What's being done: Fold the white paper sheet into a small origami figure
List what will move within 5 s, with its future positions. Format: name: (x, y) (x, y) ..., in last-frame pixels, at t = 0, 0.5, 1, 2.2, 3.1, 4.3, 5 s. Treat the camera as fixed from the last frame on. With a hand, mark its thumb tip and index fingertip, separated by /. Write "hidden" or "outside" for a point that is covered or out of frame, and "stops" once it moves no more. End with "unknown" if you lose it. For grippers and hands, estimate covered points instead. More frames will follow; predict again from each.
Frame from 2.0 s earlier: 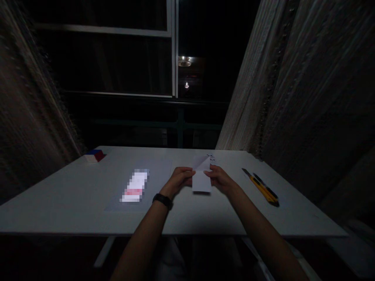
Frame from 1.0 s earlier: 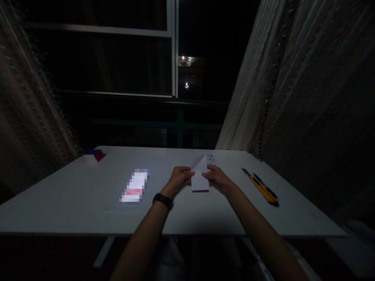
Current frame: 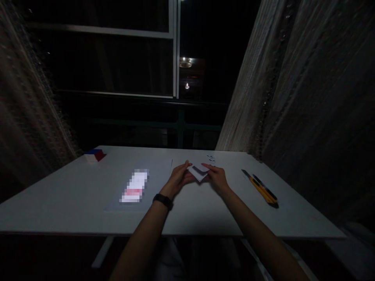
folded white paper: (199, 172) (193, 169) (198, 179) (200, 181) (203, 186) (203, 185) (199, 180)
left hand: (189, 163)/(193, 166) (188, 166)/(186, 164) (196, 173)/(194, 168) (199, 174)/(197, 171) (200, 180)/(199, 176) (200, 178)/(200, 175) (197, 173)/(196, 170)
right hand: (206, 172)/(201, 165) (200, 176)/(196, 164) (202, 169)/(203, 169) (201, 172)/(202, 175) (201, 175)/(204, 177) (202, 174)/(204, 177) (200, 171)/(201, 173)

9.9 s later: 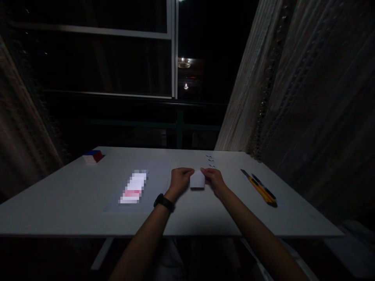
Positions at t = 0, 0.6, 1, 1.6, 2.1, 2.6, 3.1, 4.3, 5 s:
folded white paper: (197, 179) (198, 180) (198, 181) (196, 180) (198, 180) (198, 181) (198, 182) (197, 179) (193, 188)
right hand: (201, 170)/(203, 175) (202, 170)/(204, 174) (201, 170)/(203, 175) (200, 170)/(202, 177) (201, 170)/(203, 176) (200, 171)/(202, 177) (200, 171)/(201, 177) (199, 173)/(202, 179) (193, 179)/(198, 186)

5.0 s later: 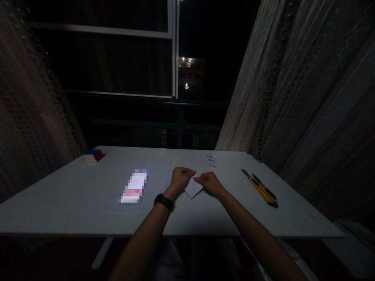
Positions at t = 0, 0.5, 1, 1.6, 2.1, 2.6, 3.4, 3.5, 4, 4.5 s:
folded white paper: (193, 187) (194, 186) (192, 185) (192, 183) (193, 185) (195, 188) (190, 181) (187, 180) (194, 183) (196, 184)
left hand: (196, 172)/(194, 174) (196, 172)/(195, 174) (194, 170)/(192, 173) (192, 169)/(191, 171) (196, 172)/(195, 174) (196, 174)/(193, 177) (187, 167)/(185, 172) (186, 166)/(184, 172) (194, 170)/(192, 175) (196, 174)/(194, 177)
right hand: (194, 178)/(198, 185) (194, 178)/(199, 186) (195, 177)/(199, 185) (196, 175)/(200, 186) (196, 177)/(197, 179) (195, 180)/(195, 182) (202, 182)/(201, 184) (203, 178)/(202, 180) (197, 175)/(200, 179) (198, 174)/(201, 178)

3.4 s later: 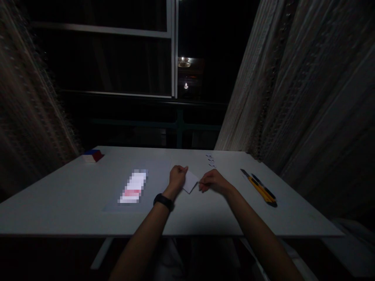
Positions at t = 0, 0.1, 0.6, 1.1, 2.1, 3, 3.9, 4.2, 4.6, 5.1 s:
folded white paper: (189, 181) (187, 179) (194, 183) (196, 184) (204, 184) (211, 177) (197, 170) (194, 169) (197, 169) (199, 170)
left hand: (187, 167)/(184, 172) (186, 166)/(183, 172) (194, 170)/(191, 175) (196, 173)/(194, 177) (200, 178)/(199, 181) (198, 176)/(198, 178) (188, 165)/(188, 172) (186, 164)/(185, 170) (188, 165)/(187, 170) (194, 173)/(193, 165)
right hand: (201, 181)/(201, 184) (203, 178)/(202, 179) (197, 175)/(199, 178) (197, 173)/(201, 178) (201, 170)/(205, 176) (208, 165)/(211, 171) (205, 170)/(206, 165) (209, 165)/(211, 163) (202, 172)/(203, 162) (205, 170)/(204, 167)

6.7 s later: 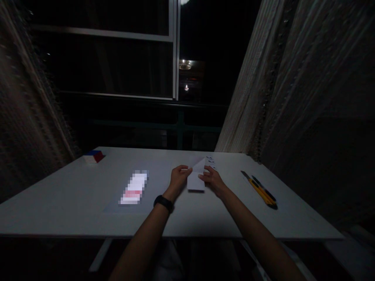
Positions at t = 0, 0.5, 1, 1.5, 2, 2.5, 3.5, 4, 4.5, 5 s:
folded white paper: (196, 173) (200, 177) (196, 172) (192, 169) (194, 171) (197, 172) (200, 166) (198, 167) (197, 166) (199, 169)
left hand: (194, 170)/(190, 170) (198, 173)/(195, 179) (195, 169)/(192, 175) (191, 168)/(189, 172) (193, 171)/(191, 173) (195, 172)/(193, 176) (198, 173)/(195, 169) (196, 173)/(194, 170) (196, 172)/(188, 161) (196, 171)/(194, 170)
right hand: (200, 176)/(200, 169) (202, 172)/(204, 178) (203, 173)/(203, 170) (200, 179)/(197, 170) (199, 190)/(195, 179) (198, 187)/(193, 183) (203, 169)/(201, 174) (200, 174)/(201, 176) (201, 173)/(205, 169) (200, 172)/(203, 170)

